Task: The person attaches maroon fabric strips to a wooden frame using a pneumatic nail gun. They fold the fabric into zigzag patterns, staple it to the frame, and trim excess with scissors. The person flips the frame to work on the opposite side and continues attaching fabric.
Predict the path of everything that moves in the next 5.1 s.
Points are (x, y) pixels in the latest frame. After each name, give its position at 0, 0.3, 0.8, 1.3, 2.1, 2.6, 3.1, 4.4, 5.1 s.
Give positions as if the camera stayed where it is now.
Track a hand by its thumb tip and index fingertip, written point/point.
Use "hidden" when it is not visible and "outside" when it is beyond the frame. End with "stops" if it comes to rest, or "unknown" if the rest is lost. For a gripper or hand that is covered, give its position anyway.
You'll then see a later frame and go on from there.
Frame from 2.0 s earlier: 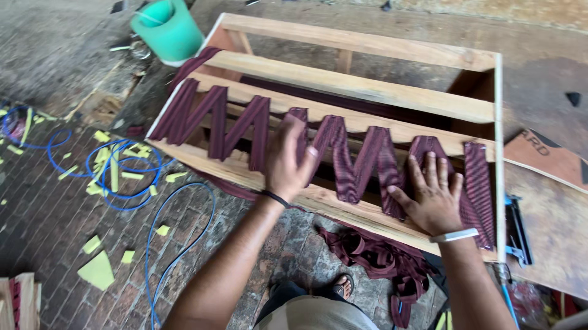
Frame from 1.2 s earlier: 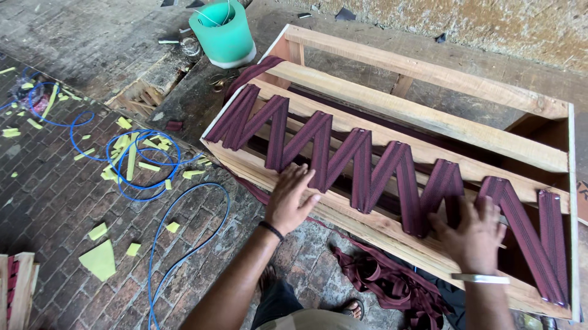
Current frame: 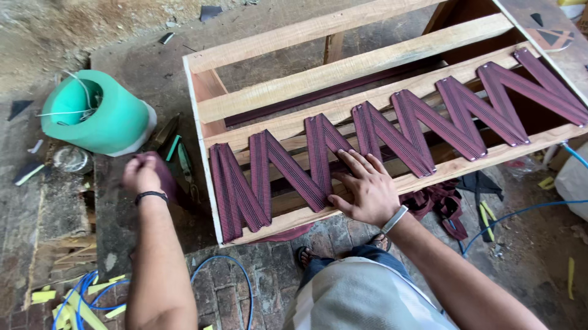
wooden frame with zigzag maroon webbing: (367, 110) (367, 110) (367, 110) (367, 102) (370, 108) (370, 107) (368, 105) (372, 109) (390, 118)
long loose maroon webbing strip: (162, 176) (187, 168) (193, 193) (399, 206) stops
left hand: (148, 154)/(141, 153) (191, 164)/(182, 160) (196, 177)/(202, 176) (191, 236)/(190, 228) (356, 201)/(328, 167) (355, 198)/(328, 171) (365, 200)/(338, 182) (355, 208)/(343, 196) (318, 240)/(304, 242)
right hand: (329, 198)/(332, 173) (325, 196)/(329, 174) (326, 195)/(329, 173) (393, 178)/(400, 151) (389, 183)/(392, 136) (396, 187)/(401, 137) (399, 185)/(403, 131) (402, 199)/(398, 151) (428, 185)/(417, 124)

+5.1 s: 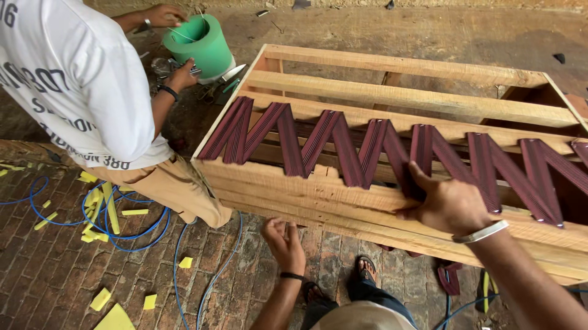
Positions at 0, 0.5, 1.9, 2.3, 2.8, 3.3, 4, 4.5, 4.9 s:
wooden frame with zigzag maroon webbing: (400, 151) (397, 160) (268, 279) outside outside outside stops
left hand: (290, 222)/(279, 220) (300, 225)/(320, 206) outside outside outside outside outside outside outside
right hand: (396, 215)/(414, 163) (409, 233)/(419, 178) (194, 329)/(196, 299) outside outside outside outside outside outside

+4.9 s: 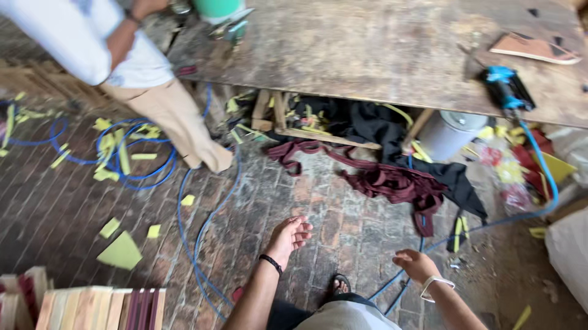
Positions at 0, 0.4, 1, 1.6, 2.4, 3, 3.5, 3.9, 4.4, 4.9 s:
long loose maroon webbing strip: (386, 182) (386, 182) (386, 182) (386, 182) (381, 173) (359, 170) (354, 161) (355, 156) (365, 163) (351, 153)
left hand: (298, 220)/(306, 219) (346, 189)/(353, 192) (344, 137)/(349, 141) (350, 157)/(353, 160) (334, 198)/(337, 197) (325, 178)/(322, 175) (345, 174)/(341, 168) (305, 177)/(300, 171) (318, 181)/(320, 179) (341, 135)/(344, 119)
right hand: (394, 259)/(396, 253) (425, 255)/(426, 251) (402, 203)/(405, 203) (413, 187)/(411, 186) (366, 185)/(366, 181) (347, 168)/(349, 158) (361, 171)/(359, 163) (374, 122)/(370, 95) (372, 120)/(368, 111) (342, 145)/(337, 130)

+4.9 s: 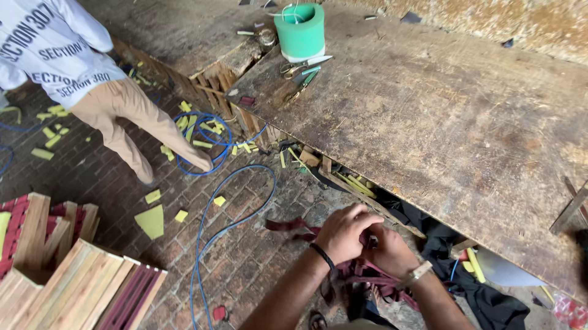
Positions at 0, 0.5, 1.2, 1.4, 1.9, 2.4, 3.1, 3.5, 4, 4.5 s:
long loose maroon webbing strip: (363, 266) (340, 225) (324, 185) (328, 179) (348, 187) (341, 181) stops
left hand: (361, 236)/(374, 220) (288, 194)/(292, 185) (310, 150)/(312, 146) (327, 155)/(330, 139) (323, 141)/(330, 139) (323, 146)/(323, 147) (326, 147)/(333, 152) (324, 145)/(327, 144) (333, 173)/(337, 152) (325, 173)/(328, 143)
right hand: (356, 250)/(361, 225) (351, 213)/(350, 177) (330, 167)/(334, 149) (324, 154)/(329, 140) (343, 162)/(339, 157) (337, 164)/(337, 155) (339, 155)/(337, 149) (337, 154)/(333, 160) (337, 155)/(336, 164) (336, 161)/(337, 168)

